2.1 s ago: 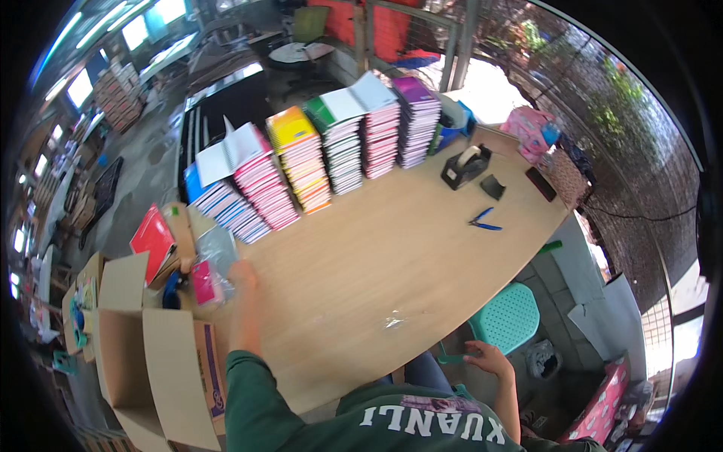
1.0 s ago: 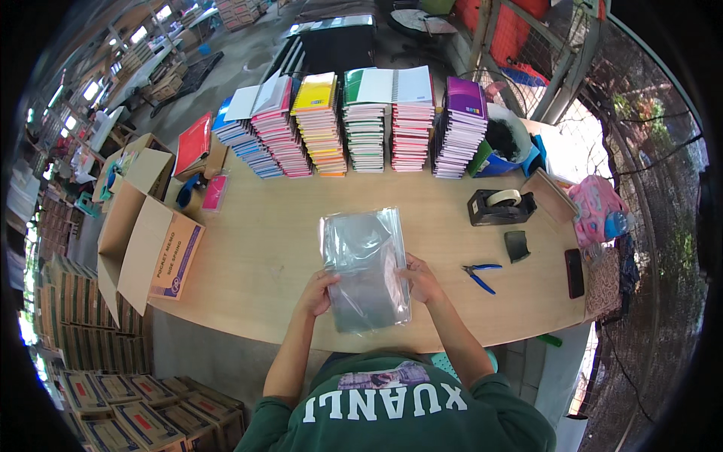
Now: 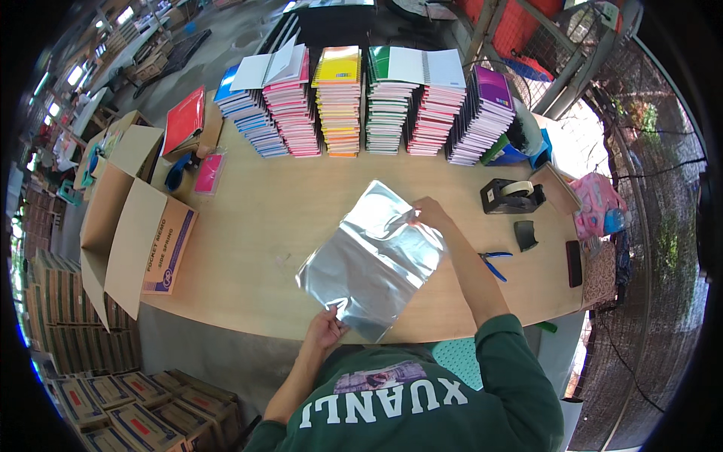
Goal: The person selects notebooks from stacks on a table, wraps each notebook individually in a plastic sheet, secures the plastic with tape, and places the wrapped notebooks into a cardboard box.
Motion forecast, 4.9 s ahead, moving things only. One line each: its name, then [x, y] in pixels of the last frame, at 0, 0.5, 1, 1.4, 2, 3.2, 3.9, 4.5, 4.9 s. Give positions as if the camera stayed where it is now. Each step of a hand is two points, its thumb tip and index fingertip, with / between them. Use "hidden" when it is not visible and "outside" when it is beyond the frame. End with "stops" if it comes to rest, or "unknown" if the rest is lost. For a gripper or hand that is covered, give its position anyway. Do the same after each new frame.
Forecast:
black tape dispenser: [512, 197] [512, 197] [512, 197] [505, 186] [471, 272] hidden hidden [466, 270] [466, 270]
blue-handled pliers: [493, 262] [493, 262] [544, 276] stops
notebook bundle with blue cover: [230, 82] [230, 82] [230, 82] [230, 82] [230, 82] [228, 86] [225, 81] [258, 97] [281, 115]
pink spiral notebooks: [288, 66] [288, 66] [288, 66] [288, 66] [288, 66] [288, 66] [291, 70] [253, 88] [278, 106]
left hand: [331, 306]/[341, 301] [342, 339]/[349, 337] [368, 279]/[368, 256] [374, 274]/[377, 255] [378, 271]/[365, 239] [223, 91]/[209, 91] [214, 81]/[229, 78] [239, 86]/[256, 76] [264, 100]/[279, 94]
right hand: [410, 222]/[410, 210] [434, 234]/[444, 216] [508, 230]/[519, 201] [505, 206]/[493, 183] [455, 248]/[468, 234] [237, 64]/[249, 67] [287, 50]/[312, 34] [318, 38]/[337, 32] [345, 53]/[363, 36]

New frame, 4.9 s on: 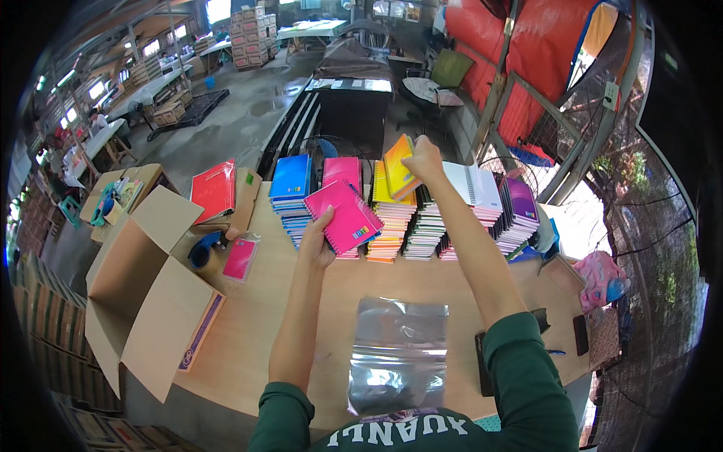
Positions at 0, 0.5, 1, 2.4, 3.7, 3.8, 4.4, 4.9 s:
notebook bundle with blue cover: [345, 224] [376, 215] [383, 226] [421, 241] [435, 307] [428, 316] [430, 375] [412, 365]
pink spiral notebooks: [343, 216] [367, 236] [375, 251] hidden hidden hidden hidden hidden
yellow spiral notebooks: [401, 166] [373, 204] [383, 215] [449, 238] [465, 311] [466, 315] hidden hidden
green spiral notebooks: [437, 182] [437, 182] [437, 182] [412, 239] [407, 282] [452, 308] hidden hidden
red spiral notebooks: hidden hidden [477, 177] [480, 188] [433, 316] [443, 299] hidden hidden
purple spiral notebooks: [520, 199] [520, 199] [520, 199] [520, 199] [455, 288] [422, 310] hidden hidden
left hand: [327, 204]/[339, 199] [359, 206]/[370, 199] [367, 215]/[378, 207] [411, 231]/[416, 225] [417, 292]/[435, 290] [403, 314]/[423, 309] [397, 382]/[389, 346] [415, 381]/[393, 345]
right hand: [400, 162]/[415, 145] [440, 180]/[458, 164] [471, 187]/[480, 154] [466, 214]/[474, 191] [464, 330]/[461, 314] [441, 358]/[437, 341] [434, 389]/[437, 358] [410, 387]/[430, 344]

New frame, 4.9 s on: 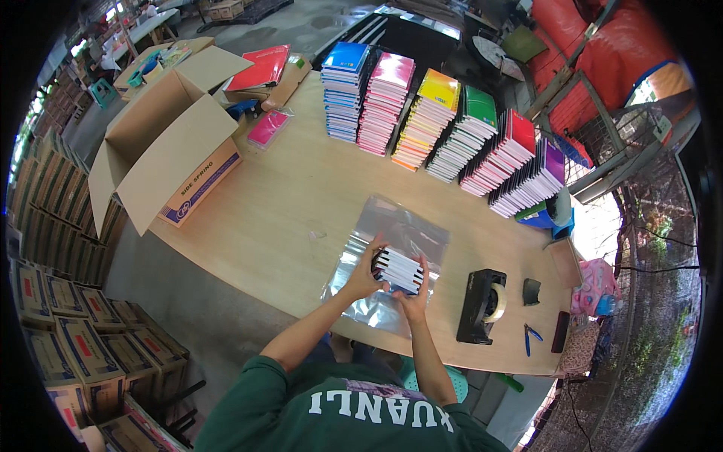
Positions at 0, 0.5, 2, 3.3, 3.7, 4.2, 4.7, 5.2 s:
notebook bundle with blue cover: [399, 271] [398, 280] [413, 261] [399, 261] [395, 259] stops
left hand: [397, 288]/[387, 244] [391, 298]/[388, 258] [392, 300]/[379, 266] [374, 343]/[384, 310] [361, 295]/[364, 294] [339, 237]/[336, 219] [342, 249]/[334, 231] [400, 306]/[407, 276]
right hand: [390, 294]/[423, 257] [391, 296]/[414, 264] [413, 259]/[428, 242] [388, 261]/[395, 236] [377, 315]/[386, 293] [428, 289]/[431, 285] [435, 277]/[437, 274] [416, 235]/[418, 233]

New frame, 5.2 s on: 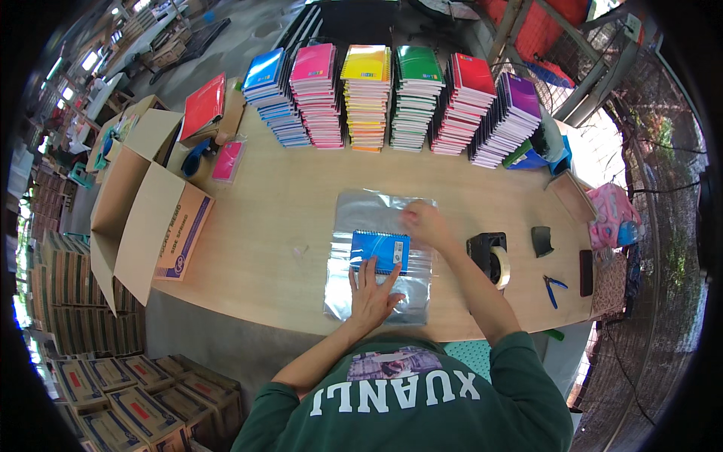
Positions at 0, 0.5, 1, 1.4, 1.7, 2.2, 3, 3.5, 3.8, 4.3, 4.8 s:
left hand: [402, 296]/[400, 266] [399, 307]/[400, 276] [401, 305]/[401, 275] [401, 287]/[392, 260] [402, 288]/[397, 258] [406, 284]/[396, 258] [403, 284]/[393, 253] [380, 277]/[381, 254] [376, 277]/[381, 257] stops
right hand: [400, 219]/[404, 215] [375, 227]/[385, 238] [397, 215]/[398, 210] [394, 215]/[395, 209] [391, 232]/[384, 227] [388, 253]/[383, 250] [391, 263]/[390, 252] [387, 279]/[385, 258] [421, 245]/[415, 235] [501, 296]/[502, 297] [495, 321]/[495, 320]

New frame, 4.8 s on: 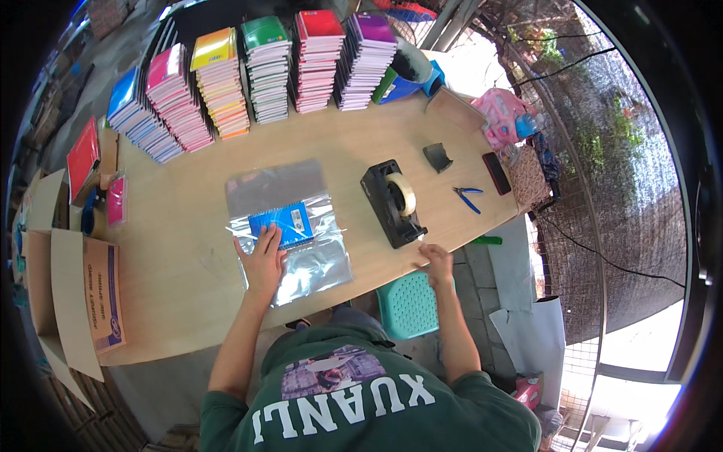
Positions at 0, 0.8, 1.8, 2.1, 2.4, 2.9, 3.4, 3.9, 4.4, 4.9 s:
notebook bundle with blue cover: [281, 226] [287, 226] [289, 235] [290, 239] [285, 238] [290, 232] stops
clear plastic wrapping sheet: [284, 226] [287, 226] [289, 235] [290, 239] [285, 238] [290, 232] stops
left hand: [280, 252]/[278, 231] [269, 251]/[257, 225] [294, 259]/[255, 240] [290, 263]/[286, 249] [280, 288]/[297, 248] [286, 280]/[303, 243] [310, 265]/[288, 249] [293, 239]/[273, 222] [296, 245]/[294, 238] [289, 243]/[287, 240]
right hand: [421, 246]/[421, 246] [299, 235]/[317, 189] [301, 258]/[310, 205] [322, 230]/[314, 225] [304, 237]/[302, 231] [290, 240]/[281, 180] [287, 236]/[285, 172] [302, 239]/[306, 183] [315, 241]/[305, 239] [419, 222]/[420, 227]

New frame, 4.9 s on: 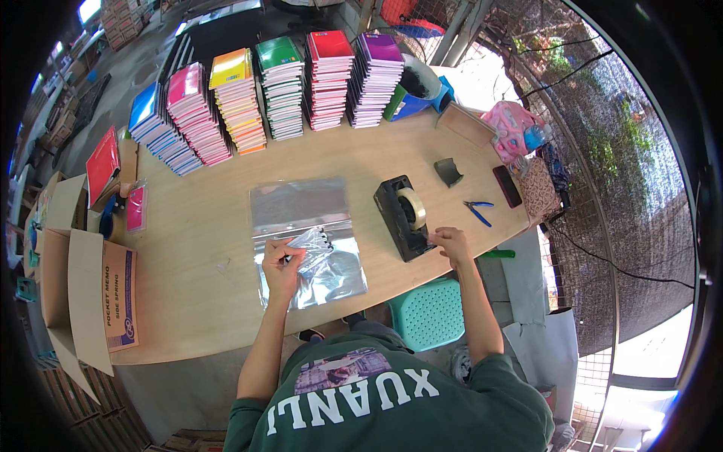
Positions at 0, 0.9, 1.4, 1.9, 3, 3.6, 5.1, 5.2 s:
notebook bundle with blue cover: [307, 245] [329, 243] [327, 234] [294, 258] [310, 252] [308, 253] [318, 252] [315, 252]
clear plastic wrapping sheet: [307, 245] [329, 243] [324, 228] [294, 258] [310, 252] [308, 253] [318, 252] [315, 252]
left hand: [304, 255]/[302, 251] [330, 258]/[308, 214] [324, 262]/[291, 233] [291, 277]/[284, 237] [309, 285]/[316, 257] [308, 301]/[330, 272] [320, 255]/[316, 248] [317, 257]/[313, 251]
right hand: [431, 236]/[432, 240] [339, 256]/[355, 228] [333, 262]/[331, 228] [369, 239]/[371, 208] [347, 251]/[330, 244] [317, 259]/[306, 252] [344, 266]/[339, 252] [401, 236]/[405, 221]

